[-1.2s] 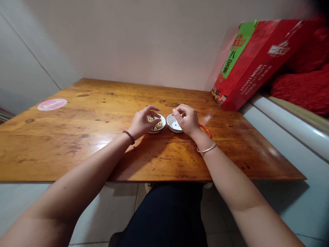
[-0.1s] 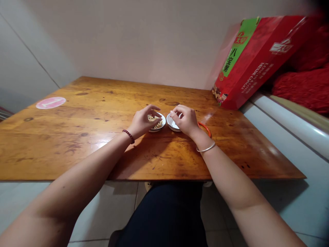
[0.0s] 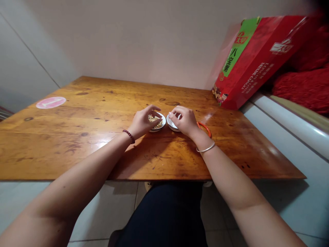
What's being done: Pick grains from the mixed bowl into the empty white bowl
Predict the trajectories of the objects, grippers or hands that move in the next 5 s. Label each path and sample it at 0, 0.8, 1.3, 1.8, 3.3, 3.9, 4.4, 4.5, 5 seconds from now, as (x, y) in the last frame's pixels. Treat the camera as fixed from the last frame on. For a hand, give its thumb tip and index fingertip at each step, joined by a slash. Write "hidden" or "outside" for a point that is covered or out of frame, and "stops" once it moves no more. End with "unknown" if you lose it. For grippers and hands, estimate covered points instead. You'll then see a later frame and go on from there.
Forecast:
small grain: hidden (166, 116) (183, 101) (188, 104) (187, 110) hidden hidden hidden hidden
left hand: (161, 120)/(160, 111) (155, 111)/(156, 106) (147, 111)/(149, 107) (148, 110)/(149, 107) (148, 110)/(150, 108) (148, 111)/(151, 110) (149, 120)/(156, 120) (150, 121)/(156, 123) (150, 121)/(154, 125)
right hand: (169, 114)/(171, 120) (166, 115)/(165, 119) (184, 99)/(182, 106) (189, 101)/(189, 108) (187, 106)/(187, 114) (184, 110)/(184, 119) (186, 105)/(185, 114) stops

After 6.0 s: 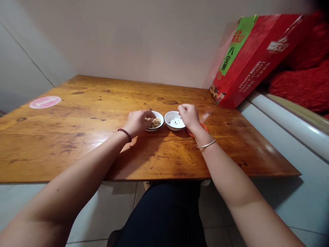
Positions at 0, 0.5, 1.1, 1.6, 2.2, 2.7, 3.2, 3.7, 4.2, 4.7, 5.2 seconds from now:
small grain: hidden hidden hidden hidden hidden (160, 117) (163, 117) (170, 110) hidden hidden hidden
left hand: (150, 120)/(154, 118) (155, 117)/(155, 117) (157, 118)/(156, 116) (157, 118)/(156, 116) (158, 119)/(156, 117) (158, 120)/(158, 119) (158, 119)/(161, 114) (151, 112)/(156, 108) (151, 111)/(155, 109) (149, 116)/(150, 115) (151, 122)/(155, 124)
right hand: (179, 107)/(180, 115) (171, 110)/(174, 118) (169, 111)/(173, 119) (167, 113)/(171, 120) (166, 115)/(171, 121) (163, 118)/(167, 124) (161, 118)/(162, 123) (170, 109)/(169, 115) (181, 109)/(185, 117) stops

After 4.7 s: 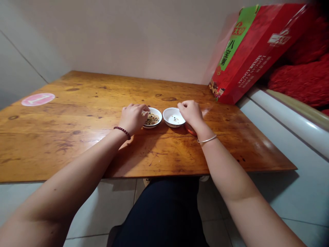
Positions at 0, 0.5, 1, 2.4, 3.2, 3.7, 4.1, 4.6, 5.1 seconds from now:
left hand: (147, 113)/(147, 112) (149, 119)/(153, 121) (151, 119)/(156, 119) (153, 117)/(155, 116) (157, 116)/(155, 114) stops
right hand: (179, 105)/(183, 113) (178, 105)/(181, 112) (176, 106)/(179, 113) (173, 106)/(174, 113) (170, 108)/(174, 116) stops

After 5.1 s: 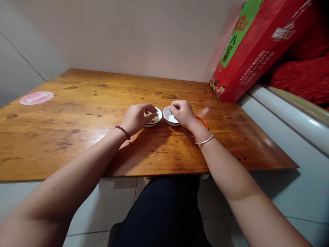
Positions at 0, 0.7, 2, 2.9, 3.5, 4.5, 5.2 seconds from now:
small grain: hidden (158, 112) (159, 114) (161, 113) (172, 108) hidden hidden
left hand: (157, 114)/(156, 113) (160, 114)/(157, 110) (161, 116)/(159, 113) (153, 118)/(159, 109) (147, 116)/(155, 107) (149, 115)/(156, 109) (144, 114)/(150, 113)
right hand: (169, 107)/(174, 114) (172, 104)/(178, 112) (167, 110)/(173, 116) (160, 113)/(161, 117) (172, 106)/(171, 111) (173, 112)/(173, 116) (174, 110)/(174, 114)

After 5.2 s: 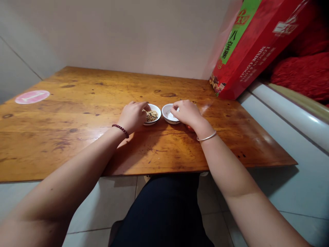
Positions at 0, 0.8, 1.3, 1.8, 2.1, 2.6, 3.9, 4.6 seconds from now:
left hand: (142, 113)/(149, 111) (144, 116)/(152, 119) (146, 116)/(155, 117) (149, 116)/(154, 115) (146, 114)/(153, 115) (147, 115)/(151, 117) (154, 112)/(152, 105) (155, 111)/(151, 104)
right hand: (173, 108)/(173, 112) (171, 100)/(169, 107) (167, 103)/(166, 110) (165, 104)/(165, 111) (166, 104)/(165, 111) (166, 104)/(166, 111) (165, 102)/(165, 110) (168, 100)/(168, 110)

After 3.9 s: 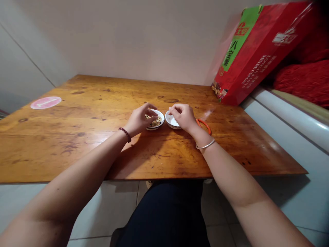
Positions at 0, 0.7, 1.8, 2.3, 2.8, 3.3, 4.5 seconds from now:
small grain: hidden (159, 114) (159, 114) (160, 114) (159, 115) (160, 116) (172, 108)
left hand: (158, 118)/(156, 110) (159, 116)/(156, 109) (160, 117)/(156, 109) (160, 117)/(156, 110) (161, 116)/(157, 110) (162, 118)/(157, 110) (156, 111)/(152, 107)

